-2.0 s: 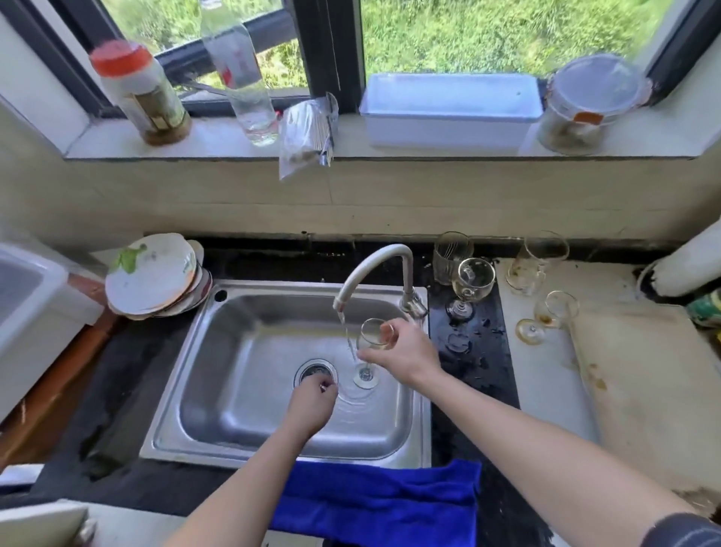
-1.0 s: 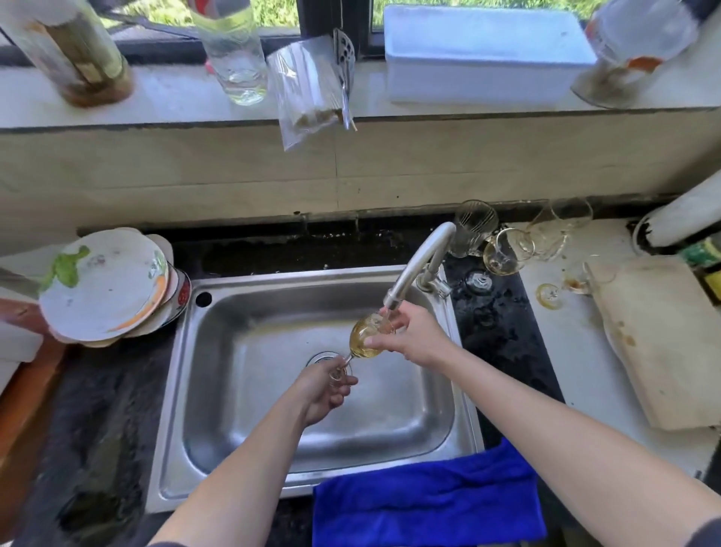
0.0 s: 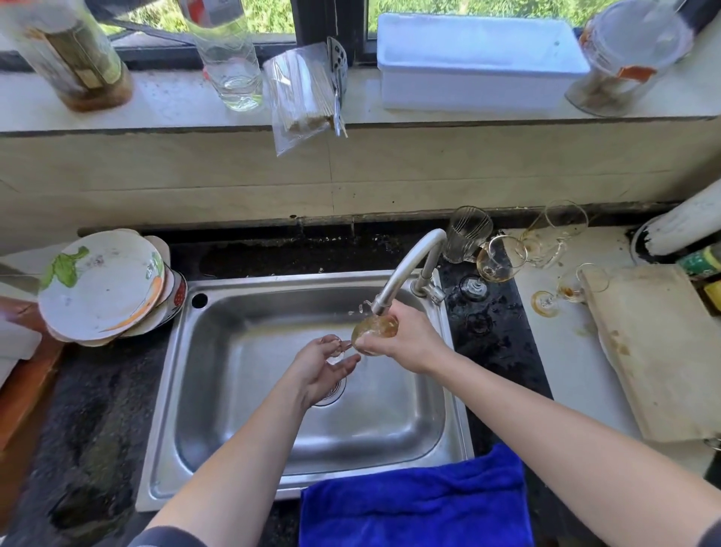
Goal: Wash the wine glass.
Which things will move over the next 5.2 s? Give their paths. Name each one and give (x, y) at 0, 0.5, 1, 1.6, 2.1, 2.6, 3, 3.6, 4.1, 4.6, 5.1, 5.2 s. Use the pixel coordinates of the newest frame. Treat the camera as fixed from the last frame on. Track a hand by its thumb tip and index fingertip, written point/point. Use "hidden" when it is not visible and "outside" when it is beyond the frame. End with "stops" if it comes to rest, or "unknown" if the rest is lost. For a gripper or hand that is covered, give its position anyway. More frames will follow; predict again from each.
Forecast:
small clear wine glass: (368, 333) (354, 337) (349, 341) (360, 330) (359, 323) (357, 331) (350, 339) (354, 346) (362, 342) (359, 336) (361, 348) (365, 339)
left hand: (341, 347)/(340, 342) (336, 351)/(346, 351) (303, 331)/(307, 337) (335, 314)/(340, 325) (334, 309)/(342, 319) (338, 319)/(346, 331) (329, 320)/(337, 333) (337, 338)/(342, 348) (340, 339)/(346, 353) (328, 326)/(338, 339) (330, 341)/(334, 349) (326, 349)/(324, 348)
right hand: (357, 342)/(367, 316) (349, 357)/(354, 319) (373, 338)/(385, 326) (370, 359)/(360, 349) (366, 352)/(347, 335) (367, 351)/(350, 340) (366, 365)/(353, 356) (390, 361)/(368, 348) (382, 360)/(359, 328) (376, 357)/(353, 338) (362, 363)/(365, 375) (382, 336)/(384, 345)

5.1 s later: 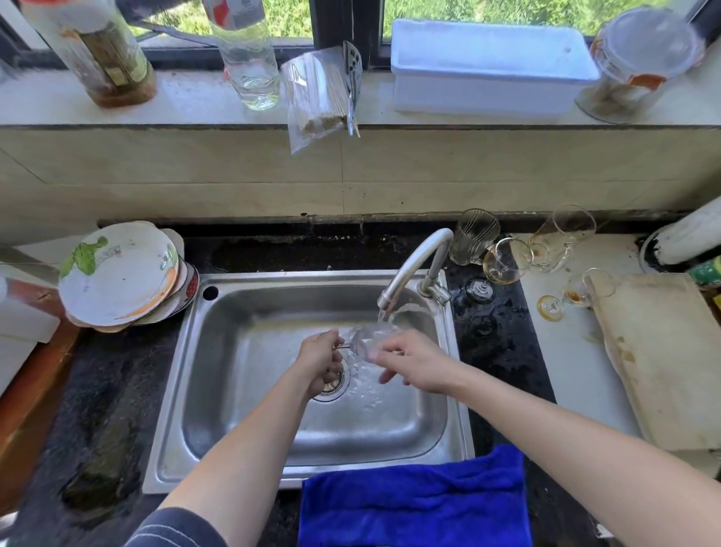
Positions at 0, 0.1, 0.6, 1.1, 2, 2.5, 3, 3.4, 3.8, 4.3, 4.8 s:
small clear wine glass: (367, 343) (371, 335) (365, 329) (374, 338) (371, 306) (374, 314) (372, 320) (361, 316) (364, 334) (384, 314) (412, 336)
left hand: (337, 336)/(341, 344) (332, 343)/(331, 342) (331, 335)/(334, 339) (336, 313)/(334, 324) (337, 311)/(335, 320) (362, 305)/(340, 298) (346, 305)/(344, 306) (323, 316)/(329, 320) (325, 301)/(327, 318) (370, 301)/(343, 298) (385, 313)/(382, 311)
right hand: (367, 356)/(371, 368) (388, 331)/(390, 340) (369, 316)/(368, 316) (369, 314)/(375, 335) (353, 306)/(380, 286) (401, 303)/(384, 298) (377, 313)/(369, 305) (357, 306)/(370, 312) (355, 318)/(353, 336) (405, 302)/(400, 295) (401, 353)/(413, 312)

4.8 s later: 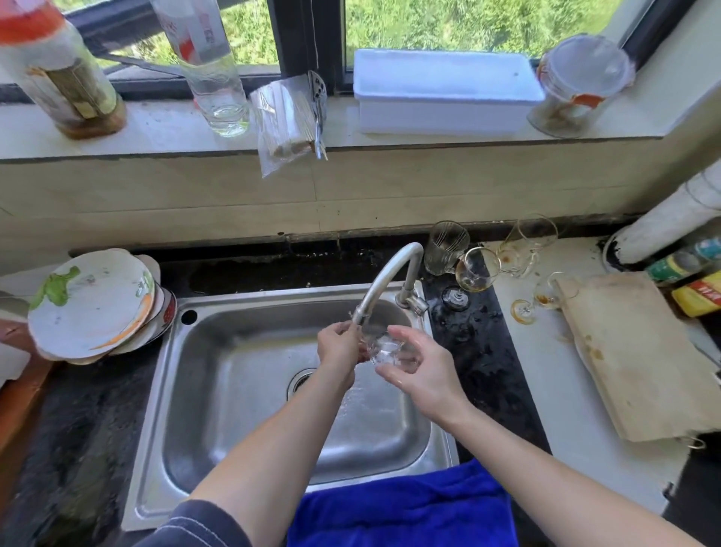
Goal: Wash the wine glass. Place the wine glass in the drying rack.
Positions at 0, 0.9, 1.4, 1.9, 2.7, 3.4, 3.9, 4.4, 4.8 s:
small clear wine glass: (388, 348) (396, 353) (372, 344) (354, 351) outside hidden hidden hidden hidden
left hand: (362, 328)/(358, 326) (359, 326)/(370, 321) (360, 334)/(364, 330) (299, 338)/(304, 337) (437, 444)/(438, 456) outside unknown
right hand: (376, 366)/(386, 325) (411, 344)/(398, 355) (379, 363)/(375, 334) (348, 348)/(358, 377) (487, 487)/(476, 514) outside unknown

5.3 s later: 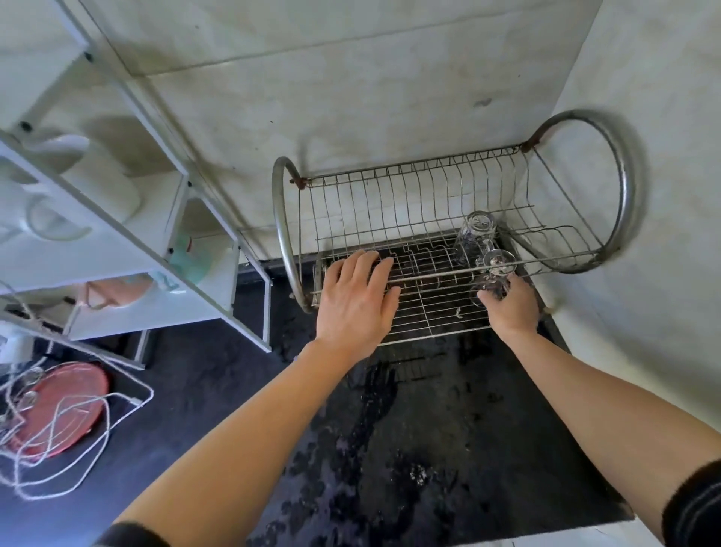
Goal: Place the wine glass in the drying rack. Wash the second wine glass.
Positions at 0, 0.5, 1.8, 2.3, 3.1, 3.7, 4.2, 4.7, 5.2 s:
small clear wine glass: (492, 276) (427, 358) hidden hidden hidden hidden hidden hidden hidden
left hand: (391, 286)/(383, 263) outside outside outside outside outside outside outside outside
right hand: (481, 291)/(502, 282) (261, 472)/(261, 468) outside outside outside outside outside outside outside

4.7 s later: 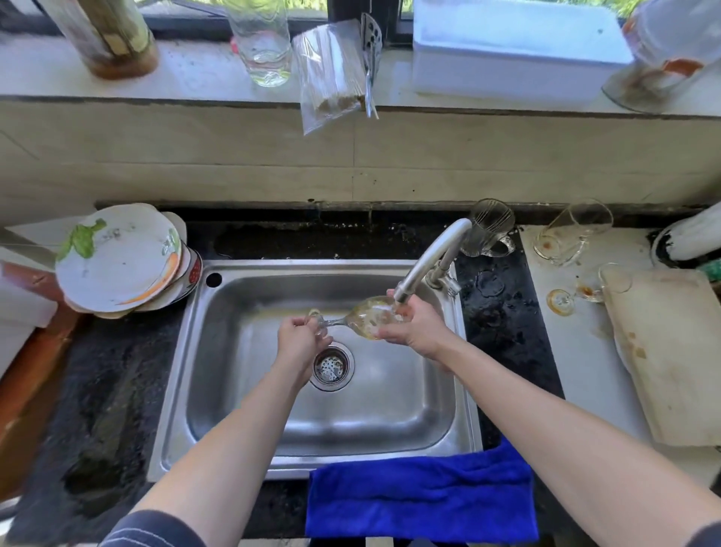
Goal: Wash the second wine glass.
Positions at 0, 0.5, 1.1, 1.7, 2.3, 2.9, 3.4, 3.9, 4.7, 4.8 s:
gold-rimmed wine glass: (365, 318) (383, 312) (366, 332) (378, 310) (390, 310) (382, 321) stops
left hand: (317, 321)/(311, 321) (360, 337)/(358, 327) (325, 344)/(321, 352) (329, 308)/(324, 307) (354, 293)/(361, 302) (349, 300)/(353, 309) (351, 309)/(353, 315) (354, 325)/(359, 333) (343, 315)/(349, 321) (340, 312)/(345, 316)
right hand: (372, 334)/(380, 298) (382, 326)/(392, 284) (379, 308)/(378, 317) (395, 314)/(397, 318) (395, 337)/(386, 330) (404, 344)/(385, 337) (396, 352)/(374, 336) (401, 345)/(381, 305) (423, 314)/(388, 312) (412, 322)/(383, 318)

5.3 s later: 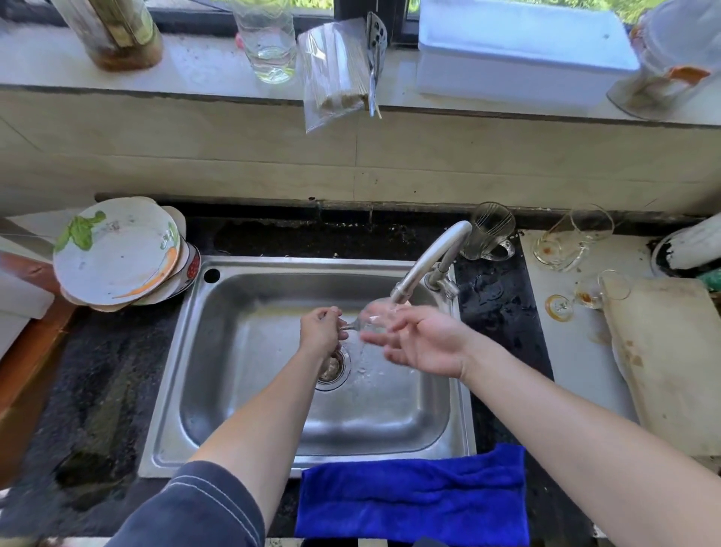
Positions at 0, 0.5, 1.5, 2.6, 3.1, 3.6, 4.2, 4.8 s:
left hand: (333, 310)/(339, 314) (329, 317)/(336, 322) (360, 338)/(360, 339) (322, 315)/(317, 328) (330, 338)/(326, 345) (335, 322)/(332, 331) (328, 314)/(324, 325) (351, 336)/(349, 341)
right hand: (391, 333)/(368, 316) (397, 349)/(362, 336) (387, 310)/(393, 334) (385, 285)/(390, 319) (389, 293)/(388, 293) (390, 309)/(388, 299) (374, 320)/(372, 302) (382, 288)/(392, 271)

